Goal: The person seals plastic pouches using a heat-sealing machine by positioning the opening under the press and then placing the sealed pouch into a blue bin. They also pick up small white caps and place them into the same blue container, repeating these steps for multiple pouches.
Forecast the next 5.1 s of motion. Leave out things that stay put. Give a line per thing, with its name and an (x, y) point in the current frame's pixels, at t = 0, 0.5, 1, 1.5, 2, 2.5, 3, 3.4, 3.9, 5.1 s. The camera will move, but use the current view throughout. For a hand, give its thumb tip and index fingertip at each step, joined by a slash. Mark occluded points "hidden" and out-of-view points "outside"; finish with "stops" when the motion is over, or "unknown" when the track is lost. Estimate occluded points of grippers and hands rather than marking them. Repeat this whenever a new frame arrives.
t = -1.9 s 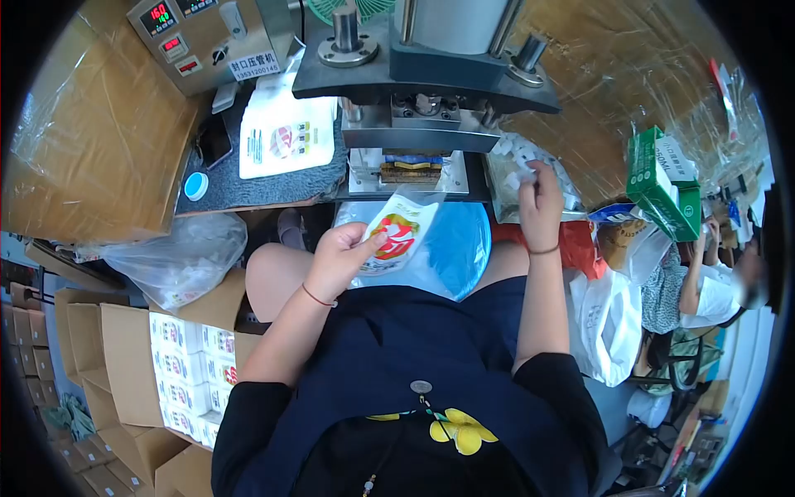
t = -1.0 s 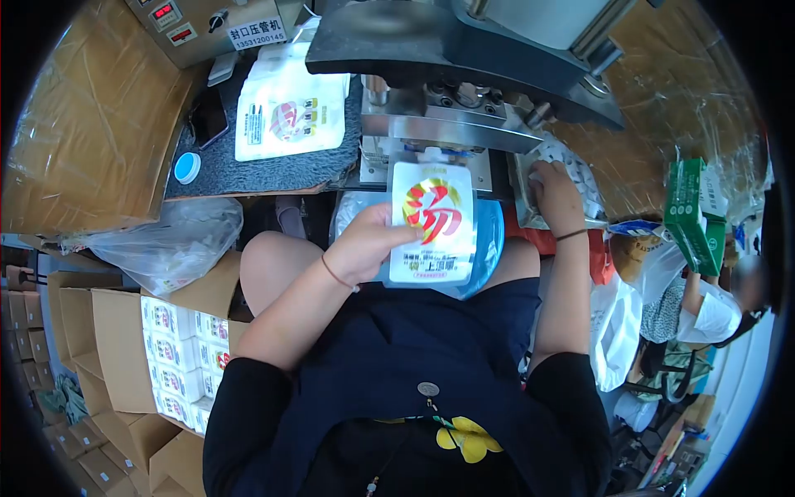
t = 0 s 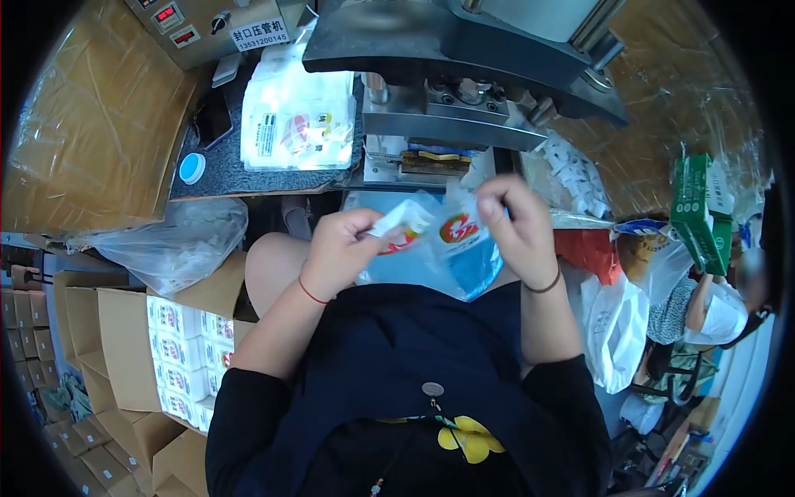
printed white plastic pouch: (400, 229) (453, 259) (435, 213) (435, 213) hidden hidden hidden hidden hidden hidden
printed white plastic pouch: (298, 132) (298, 132) (298, 132) (363, 211) (461, 266) (439, 215) (438, 219) (438, 219) hidden hidden
printed white plastic pouch: hidden hidden hidden (300, 128) (300, 128) (300, 128) (313, 170) (422, 232) (437, 219) (420, 213)
printed white plastic pouch: hidden hidden hidden hidden hidden hidden (296, 119) (296, 119) (296, 119) (445, 258)
small white spout cap: hidden hidden hidden (563, 173) (487, 212) hidden hidden hidden hidden hidden
small white spout cap: hidden hidden hidden hidden hidden hidden hidden (463, 184) (445, 157) hidden
left hand: (394, 234)/(393, 227) (443, 260)/(454, 253) (381, 162)/(369, 156) (357, 215)/(359, 210) (455, 260)/(463, 261) (430, 214)/(441, 204) (328, 193)/(326, 159) (412, 239)/(411, 238) (430, 230)/(440, 220) (436, 255)/(445, 263)
right hand: (478, 207)/(479, 201) (525, 174)/(529, 163) (542, 179)/(544, 162) (556, 180)/(561, 167) (490, 206)/(493, 209) (543, 181)/(545, 164) (572, 184)/(573, 174) (467, 198)/(469, 183) (550, 176)/(554, 157) (471, 201)/(468, 191)

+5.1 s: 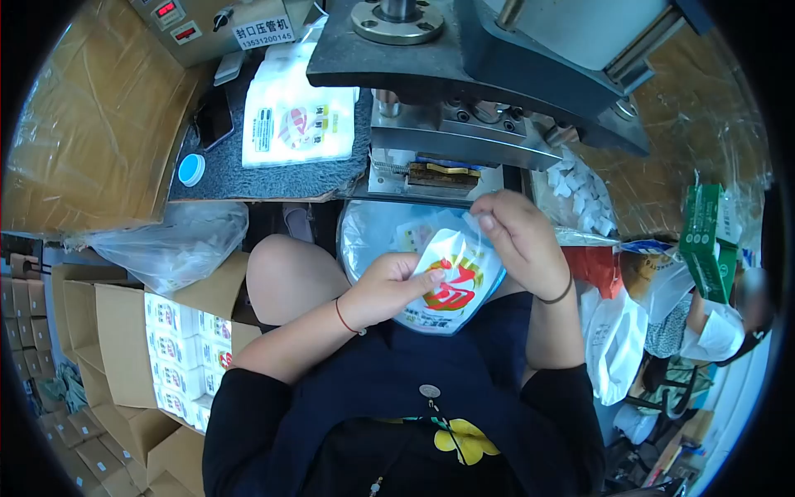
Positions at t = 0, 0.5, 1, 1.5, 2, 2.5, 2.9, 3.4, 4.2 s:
printed white plastic pouch: (451, 281) (468, 282) (442, 231) (442, 230) (442, 230) hidden hidden hidden hidden
printed white plastic pouch: (298, 127) (298, 127) (298, 127) (316, 199) (452, 270) (444, 236) (444, 231) (444, 231) hidden
printed white plastic pouch: hidden hidden hidden (301, 126) (301, 126) (301, 126) (298, 126) (386, 231) (444, 235)
small white spout cap: (476, 221) (487, 234) hidden hidden hidden hidden hidden hidden hidden
small white spout cap: hidden hidden hidden (591, 186) (479, 222) (454, 170) (453, 171) (451, 173) hidden
small white spout cap: hidden hidden hidden hidden hidden hidden hidden (524, 218) (453, 168)
left hand: (441, 275)/(450, 282) (455, 283)/(464, 283) (409, 208)/(410, 185) (310, 205)/(319, 196) (443, 277)/(439, 279) (437, 250)/(448, 236) (329, 156)/(310, 113) (371, 244)/(371, 243) (432, 239)/(439, 226)
right hand: (480, 223)/(478, 212) (494, 234)/(483, 222) (551, 186)/(553, 172) (585, 188)/(585, 185) (489, 231)/(484, 218) (553, 191)/(550, 169) (547, 194)/(556, 179) (532, 219)/(536, 218) (568, 198)/(574, 186)

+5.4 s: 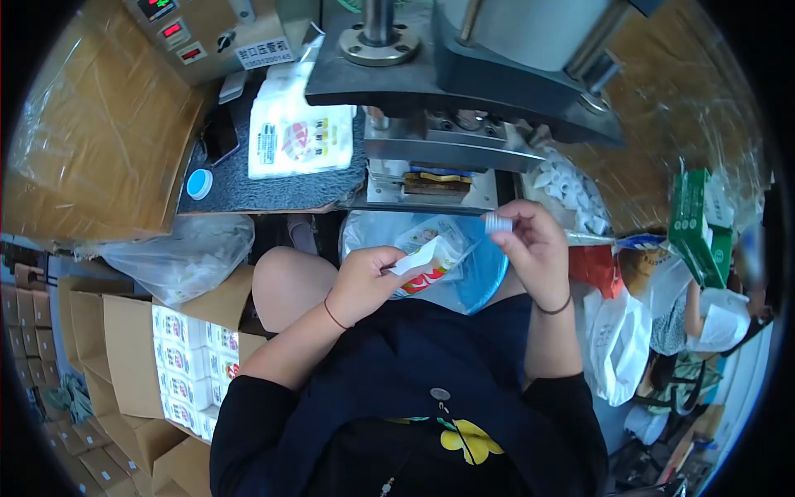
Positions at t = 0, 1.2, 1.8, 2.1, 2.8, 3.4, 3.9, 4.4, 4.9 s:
printed white plastic pouch: (420, 267) (437, 236) (434, 235) hidden hidden hidden hidden hidden hidden
printed white plastic pouch: (301, 139) (301, 139) (362, 224) (437, 271) (416, 249) (416, 249) (416, 249) (416, 249) hidden
printed white plastic pouch: hidden hidden (300, 141) (300, 141) (300, 141) (300, 141) (291, 146) (400, 232) (469, 293)
small white spout cap: hidden hidden (461, 238) (459, 223) (428, 206) (401, 191) hidden hidden hidden
small white spout cap: hidden hidden hidden hidden hidden hidden (552, 194) (496, 221) (492, 233)
left hand: (420, 271)/(413, 268) (432, 239)/(438, 222) (351, 229)/(355, 225) (428, 268)/(434, 268) (407, 228)/(398, 203) (416, 395)/(406, 381) (302, 145)/(280, 120) (378, 244)/(380, 243) (456, 280)/(458, 286)
right hand: (493, 237)/(493, 218) (538, 196)/(544, 187) (480, 234)/(477, 228) (470, 223)/(466, 211) (539, 198)/(545, 186) (542, 197)/(546, 183) (550, 195)/(553, 180) (511, 220)/(505, 211) (503, 228)/(495, 224)

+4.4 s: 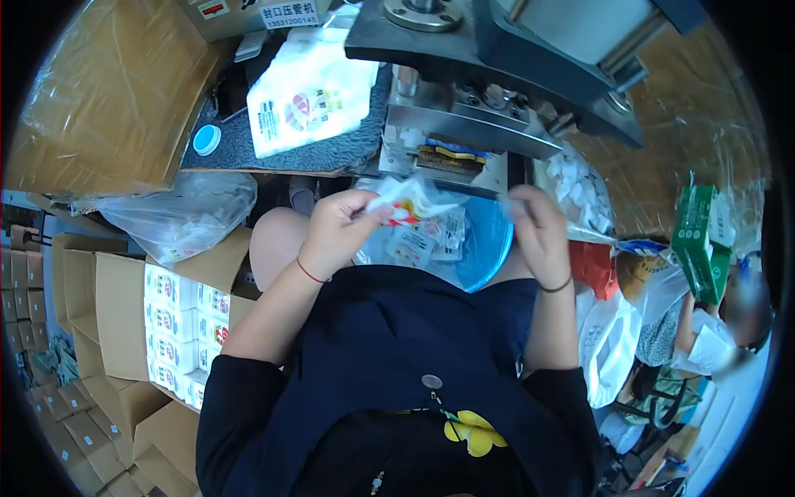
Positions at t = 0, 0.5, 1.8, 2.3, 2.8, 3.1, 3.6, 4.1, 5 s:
printed white plastic pouch: (410, 203) (473, 272) (447, 213) hidden hidden hidden hidden hidden hidden
printed white plastic pouch: (304, 112) (304, 112) (329, 161) (451, 259) (446, 212) (449, 211) hidden hidden hidden
printed white plastic pouch: hidden hidden (305, 110) (305, 110) (305, 110) (296, 114) (439, 236) (453, 225) (493, 220)
printed white plastic pouch: hidden hidden hidden hidden hidden hidden (307, 112) (307, 112) (434, 228)
small white spout cap: hidden hidden hidden hidden hidden hidden (466, 188) (463, 155) hidden
left hand: (387, 212)/(389, 212) (462, 256)/(463, 263) (338, 183)/(335, 156) (444, 249)/(450, 254) (443, 213)/(451, 197) (331, 135)/(323, 105) (424, 235)/(422, 235) (446, 224)/(455, 211) (414, 232)/(409, 227)
right hand: (522, 203)/(518, 194) (515, 209)/(508, 205) (563, 198)/(568, 187) (496, 205)/(492, 200) (556, 188)/(559, 168) (553, 190)/(554, 173) (487, 196)/(483, 183) (559, 197)/(559, 183) (530, 198)/(523, 208)

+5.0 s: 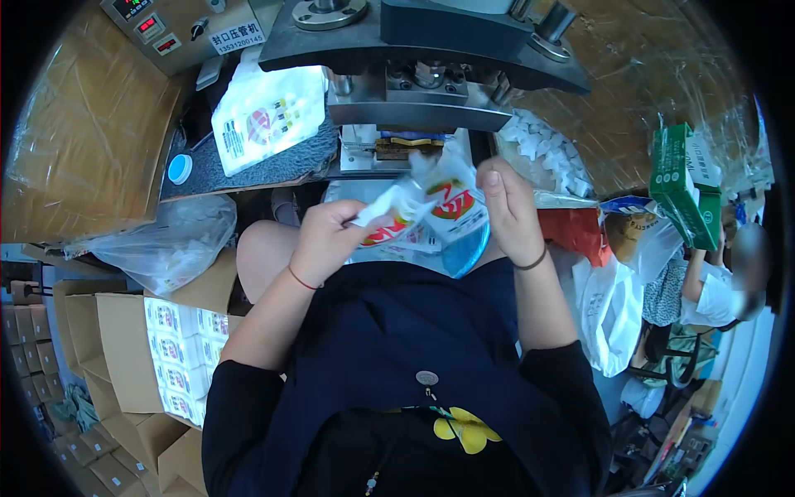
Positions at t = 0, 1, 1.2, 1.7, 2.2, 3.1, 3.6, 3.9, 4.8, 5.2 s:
printed white plastic pouch: (393, 216) (443, 246) (449, 249) (412, 201) (412, 201) hidden hidden hidden hidden hidden
printed white plastic pouch: (266, 125) (266, 125) (266, 125) (266, 125) (344, 203) (448, 251) (414, 200) (414, 199) hidden hidden
printed white plastic pouch: hidden hidden hidden hidden (266, 125) (266, 125) (266, 125) (290, 160) (418, 210) (412, 201)
left hand: (380, 224)/(375, 220) (435, 246)/(439, 254) (437, 260)/(446, 258) (353, 150)/(347, 144) (335, 210)/(337, 203) (439, 246)/(450, 246) (380, 174)/(376, 160) (302, 182)/(300, 152) (411, 212)/(419, 200) (294, 139)/(272, 107)
right hand: (485, 169)/(482, 182) (461, 190)/(468, 190) (491, 171)/(488, 161) (512, 155)/(509, 143) (480, 181)/(475, 171) (477, 188)/(469, 178) (517, 158)/(523, 156) (538, 157)/(537, 149) (528, 161)/(529, 142) (516, 160)/(517, 145)

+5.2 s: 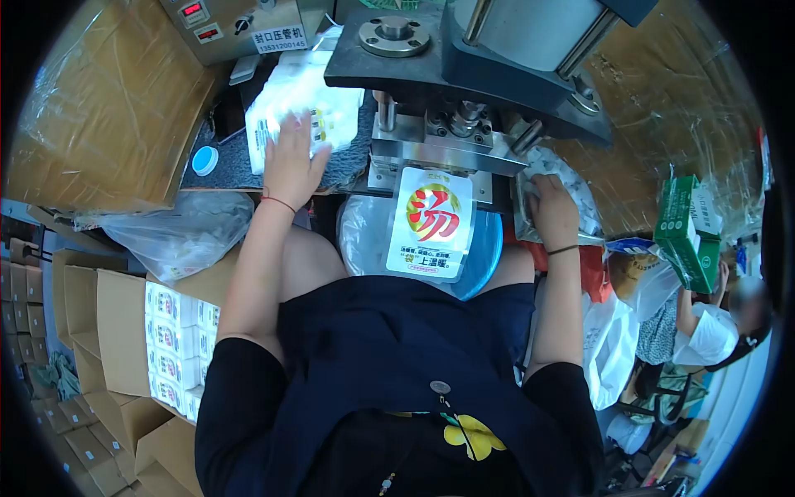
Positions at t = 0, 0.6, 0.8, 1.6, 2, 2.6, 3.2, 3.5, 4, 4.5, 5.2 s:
printed white plastic pouch: (298, 132) (431, 252) (449, 271) (437, 226) (437, 226) hidden hidden hidden hidden hidden hidden
printed white plastic pouch: hidden (302, 132) (302, 132) (315, 162) (402, 243) (437, 234) (433, 223) (433, 223) hidden hidden hidden
printed white plastic pouch: hidden hidden hidden (299, 125) (299, 125) (299, 125) (316, 177) (418, 237) (447, 262) (431, 225) hidden
printed white plastic pouch: hidden hidden hidden hidden hidden hidden (302, 128) (302, 128) (302, 128) (302, 126) (438, 258)
small white spout cap: hidden (452, 200) (473, 222) (452, 187) (442, 170) hidden hidden hidden hidden hidden hidden
small white spout cap: hidden hidden hidden (552, 197) (470, 202) (444, 168) hidden hidden hidden hidden hidden
small white spout cap: hidden hidden hidden hidden hidden hidden hidden hidden hidden (543, 190) (470, 201)
left hand: (327, 150)/(309, 115) (422, 247)/(419, 251) (444, 264)/(452, 266) (332, 194)/(335, 163) (395, 239)/(393, 241) (429, 230)/(438, 221) (324, 199)/(329, 175) (404, 245)/(402, 246) (439, 265)/(450, 257) (330, 138)/(307, 105) (432, 248)/(435, 258)
right hand: (533, 195)/(536, 181) (463, 203)/(461, 193) (478, 219)/(470, 213) (547, 200)/(551, 191) (460, 209)/(462, 207) (535, 190)/(534, 175) (541, 198)/(546, 187) (466, 210)/(463, 198) (529, 195)/(526, 175) (538, 194)/(544, 184) (470, 203)/(474, 197)

